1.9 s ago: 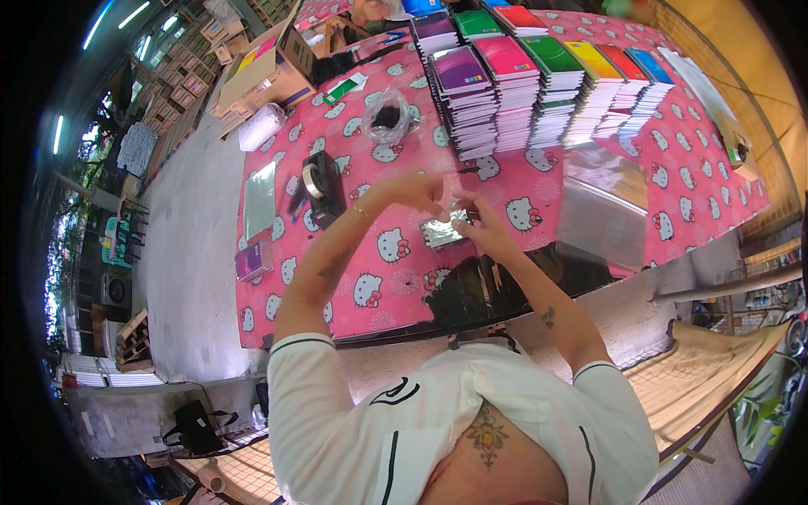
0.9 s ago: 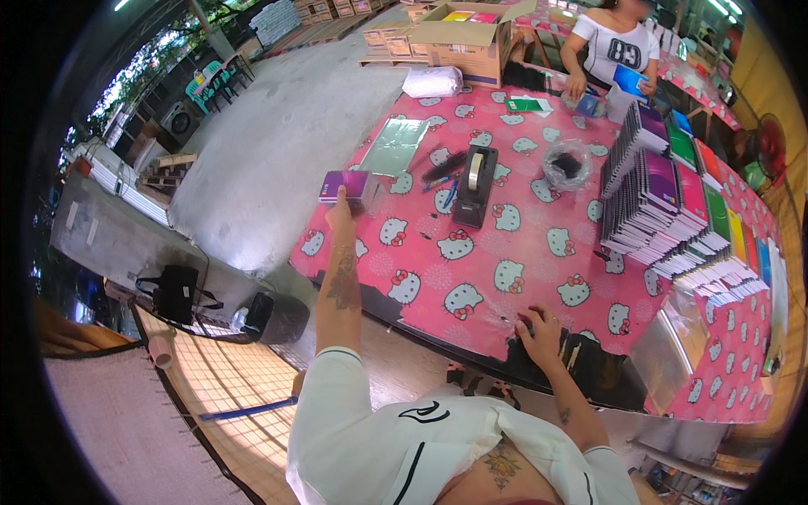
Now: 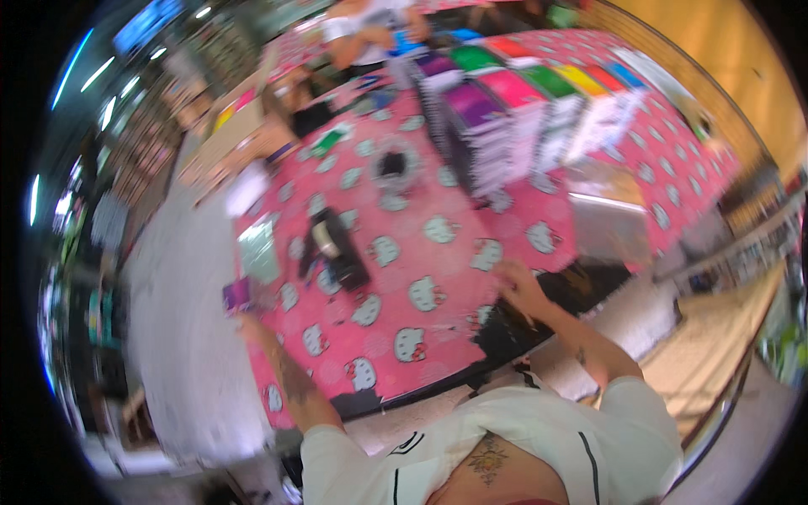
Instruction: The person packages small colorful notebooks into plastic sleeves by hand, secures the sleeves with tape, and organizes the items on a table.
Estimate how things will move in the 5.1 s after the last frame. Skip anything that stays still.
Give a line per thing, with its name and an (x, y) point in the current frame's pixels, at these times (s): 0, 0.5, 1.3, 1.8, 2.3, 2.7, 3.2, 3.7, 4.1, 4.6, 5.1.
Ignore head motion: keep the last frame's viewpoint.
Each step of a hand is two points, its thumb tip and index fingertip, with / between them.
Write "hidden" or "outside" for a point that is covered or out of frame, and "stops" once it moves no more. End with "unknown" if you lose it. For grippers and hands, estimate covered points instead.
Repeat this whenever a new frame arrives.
stack of clear plastic sheets: (607, 215) (597, 216) (605, 239) (455, 283) (481, 274) (481, 274) (481, 274) (481, 274) (461, 271) (637, 228) (689, 191)
single clear plastic sheet: hidden hidden (649, 205) (649, 205) (621, 219) (631, 206) (685, 211) (513, 344) (431, 320) (451, 290) (588, 234)
left hand: (244, 308)/(237, 312) (535, 261)/(528, 240) (547, 248)/(533, 238) (423, 296)/(396, 282) (518, 301)/(505, 277) (581, 278)/(574, 259) (591, 236)/(577, 218) (429, 366)/(424, 353) (359, 339)/(360, 339) (443, 271)/(414, 260) (537, 191)/(520, 161)
right hand: (506, 284)/(504, 270) (634, 210)/(643, 215) (633, 233)/(623, 208) (500, 289)/(493, 264) (618, 184)/(619, 175) (620, 184)/(619, 175) (651, 200)/(646, 194) (491, 230)/(482, 236) (464, 248)/(461, 240) (664, 208)/(665, 194) (653, 196)/(654, 169)

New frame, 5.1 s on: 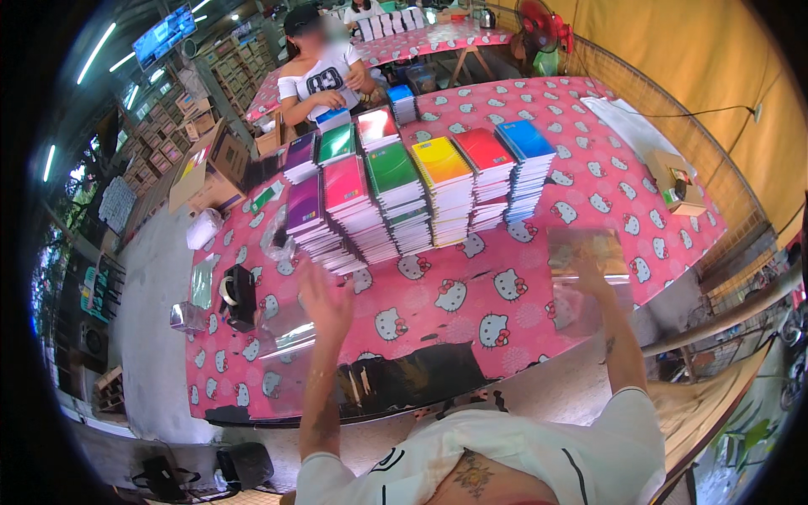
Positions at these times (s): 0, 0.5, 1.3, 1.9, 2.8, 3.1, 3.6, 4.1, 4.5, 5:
bundle of assorted spiral notebooks: hidden hidden hidden hidden hidden hidden hidden hidden (493, 315) (458, 345)
blue spiral notebook: (524, 139) (522, 149) (513, 309) (513, 309) hidden hidden hidden hidden hidden hidden
red spiral notebook: (484, 148) (474, 151) (481, 309) hidden hidden hidden hidden hidden hidden hidden
green spiral notebook: (391, 167) (391, 167) (383, 185) (506, 294) hidden hidden hidden hidden hidden hidden
pink spiral notebook: (343, 182) (343, 182) (337, 192) (485, 307) hidden hidden hidden hidden hidden hidden
yellow spiral notebook: (441, 160) (441, 160) (441, 160) (432, 163) (488, 319) (488, 319) (488, 319) (488, 319) hidden hidden
blue spiral notebook: hidden hidden (509, 145) (519, 145) (521, 319) (521, 319) (521, 319) (521, 319) hidden hidden
green spiral notebook: hidden hidden hidden (383, 175) (380, 174) (414, 215) (485, 280) hidden hidden hidden
pink spiral notebook: hidden hidden hidden (340, 190) (335, 187) (364, 240) (496, 308) (496, 308) hidden hidden
yellow spiral notebook: hidden hidden hidden hidden (430, 167) (430, 167) (430, 167) (518, 294) (507, 337) (472, 369)
purple spiral notebook: (304, 202) (304, 202) (304, 202) (304, 202) (304, 202) (304, 202) (304, 202) (426, 264) (496, 313) (460, 338)
left hand: (350, 286)/(321, 261) (478, 174)/(482, 156) (343, 235)/(339, 209) (450, 212)/(440, 186) (354, 219)/(347, 195) (349, 232)/(349, 222) (410, 252)/(400, 231) (416, 312)/(417, 301) (479, 318)/(464, 304) (433, 373)/(435, 348)
right hand: (555, 276)/(561, 243) (537, 202)/(532, 185) (416, 228)/(396, 216) (507, 195)/(500, 170) (410, 225)/(396, 199) (454, 228)/(443, 216) (482, 239)/(473, 219) (517, 272)/(509, 264) (507, 298)/(502, 295) (460, 330)/(457, 333)

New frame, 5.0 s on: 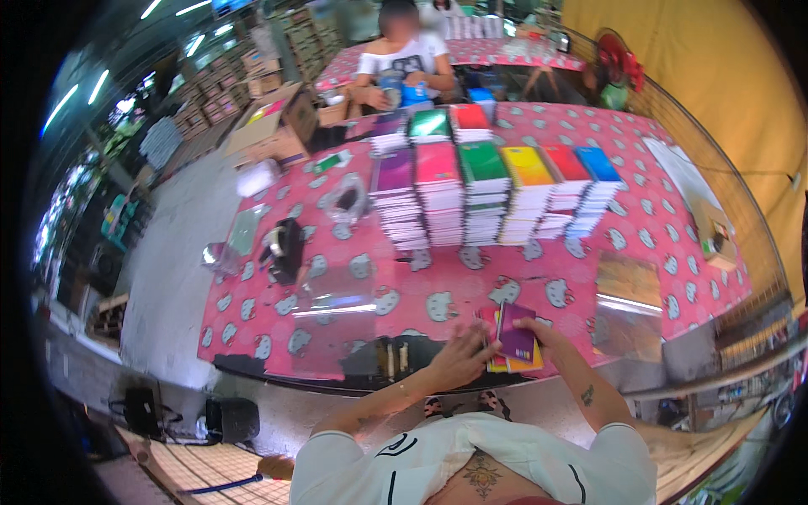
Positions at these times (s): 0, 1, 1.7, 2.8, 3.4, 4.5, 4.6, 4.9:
bundle of assorted spiral notebooks: (511, 337) (458, 339) (360, 346) (344, 310) stops
left hand: (480, 359)/(493, 334) (457, 355)/(447, 311) (361, 337)/(350, 328) (332, 300)/(332, 306) (330, 365)/(329, 358) (359, 280)/(357, 276) (359, 278)/(357, 274) (359, 276)/(358, 267)
right hand: (513, 325)/(508, 328) (452, 356)/(473, 317) (396, 333)/(396, 300) (376, 307)/(384, 305) (373, 355)/(374, 349) (340, 347)/(337, 322) stops

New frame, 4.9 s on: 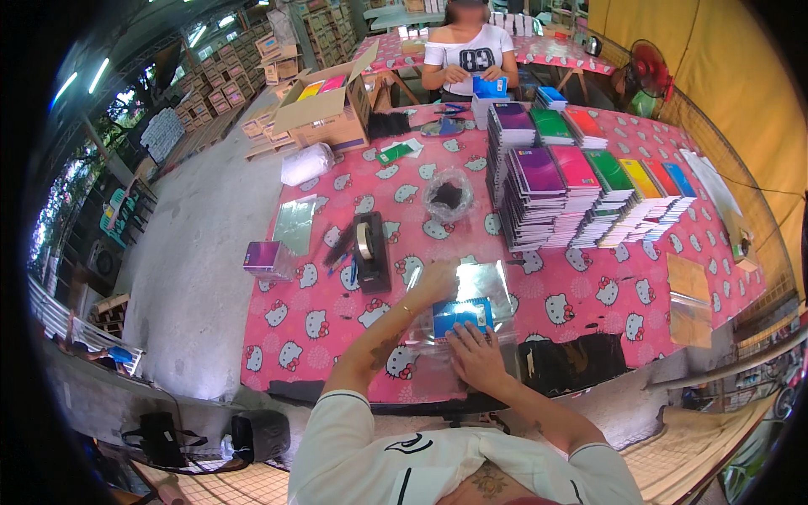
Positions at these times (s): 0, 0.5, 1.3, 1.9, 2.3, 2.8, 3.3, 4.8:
single clear plastic sheet: (462, 316) (458, 314) (451, 318) (450, 318) (456, 320) (469, 323) (478, 320) (468, 334)
left hand: (458, 279)/(455, 269) (465, 321)/(464, 313) (465, 336)/(464, 318) (367, 276)/(369, 274) (420, 304)/(417, 309) (452, 326)/(434, 330) (441, 331)/(439, 312) (443, 316)/(450, 309)
right hand: (456, 359)/(451, 334) (452, 356)/(451, 331) (474, 337)/(472, 312) (477, 341)/(476, 320) (472, 341)/(474, 323) (463, 343)/(465, 318) (492, 276)/(481, 295) (480, 327)/(489, 294)

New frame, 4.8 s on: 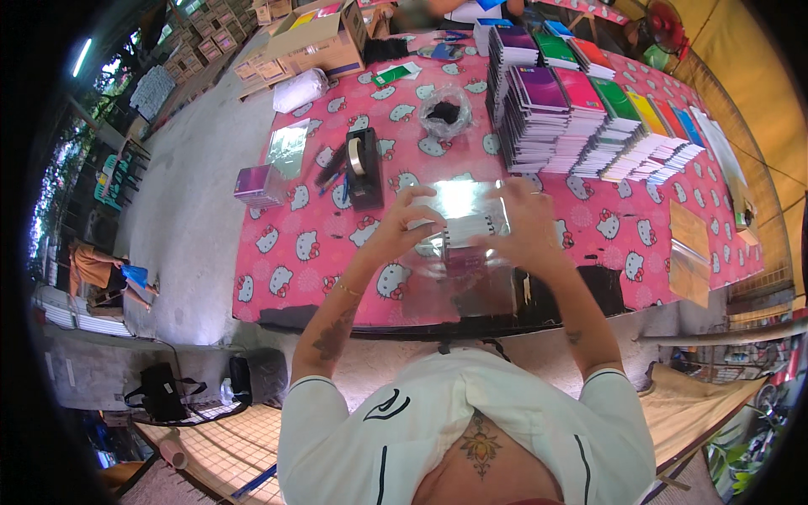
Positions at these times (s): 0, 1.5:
left hand: (439, 230)/(446, 222) (468, 224)/(464, 216)

